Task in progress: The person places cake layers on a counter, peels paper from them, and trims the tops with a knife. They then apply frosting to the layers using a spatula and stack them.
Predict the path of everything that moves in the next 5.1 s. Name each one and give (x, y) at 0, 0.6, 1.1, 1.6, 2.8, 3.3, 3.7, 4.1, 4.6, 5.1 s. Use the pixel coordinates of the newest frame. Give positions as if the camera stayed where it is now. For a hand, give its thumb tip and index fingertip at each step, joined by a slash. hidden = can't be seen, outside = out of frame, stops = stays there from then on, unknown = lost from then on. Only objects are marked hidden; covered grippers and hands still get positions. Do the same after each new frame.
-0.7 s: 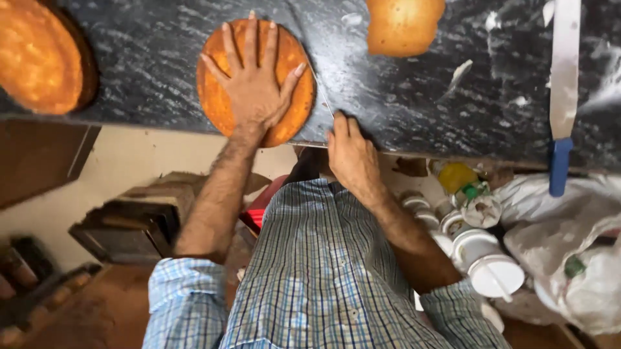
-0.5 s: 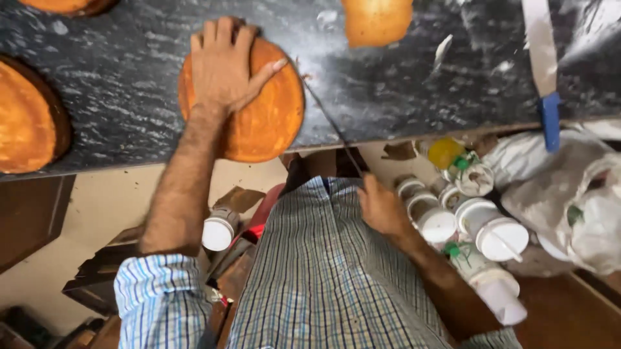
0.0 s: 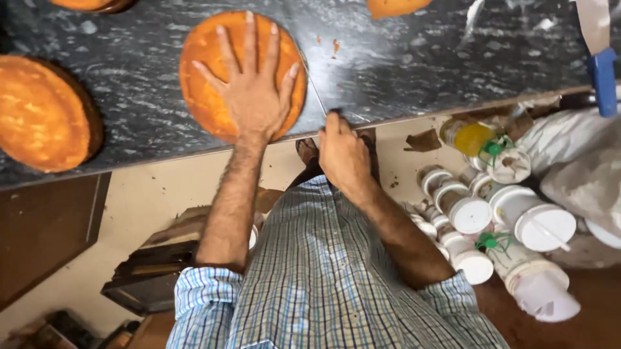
round sponge cake layer: (243, 78) (246, 75) (264, 63) (248, 47) (255, 53) stops
long knife with dark handle: (313, 85) (312, 91) (329, 91) (397, 40) (381, 20) (381, 20) (381, 20) (381, 20) (381, 35) (379, 35)
blue-handled icing spatula: (597, 37) (597, 37) (597, 37) (597, 37) outside outside outside outside outside (553, 60)
left hand: (293, 63)/(268, 23) (298, 65)/(274, 23) (194, 72)/(180, 56) (279, 128)/(273, 82) (319, 29)/outside (315, 29)/outside (411, 51)/(380, 16) outside (405, 121)/(373, 100) (388, 161)/(366, 131)
right hand: (322, 136)/(333, 123) (318, 164)/(329, 156) (351, 152)/(362, 147) (395, 109)/(408, 94) outside outside outside outside outside (558, 103)/(558, 103)

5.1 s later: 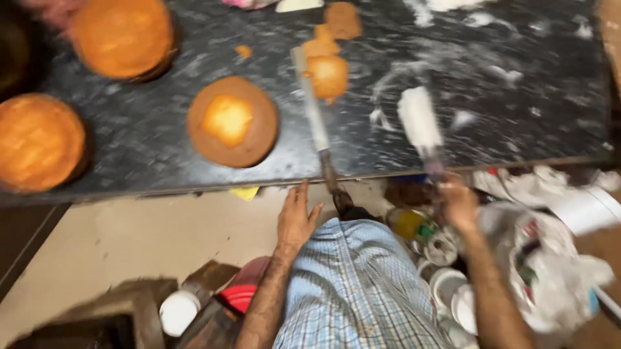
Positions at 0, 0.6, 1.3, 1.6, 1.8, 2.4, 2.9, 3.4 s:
blue-handled icing spatula: (428, 150) (461, 139) (501, 175) (403, 165) (306, 163) (272, 150) (273, 129) (274, 155)
left hand: (321, 206)/(306, 180) (303, 224)/(291, 211) (254, 182)/(199, 168) (237, 164)/(180, 133) (219, 169)/(174, 110) (190, 158)/(149, 123) (163, 177)/(145, 161) (148, 206)/(136, 194)
right hand: (441, 182)/(443, 183) (464, 175)/(460, 166) (496, 216)/(502, 195) (406, 217)/(410, 194) (328, 209)/(329, 189) (302, 182)/(292, 162) (292, 166)/(290, 146) (302, 188)/(293, 167)

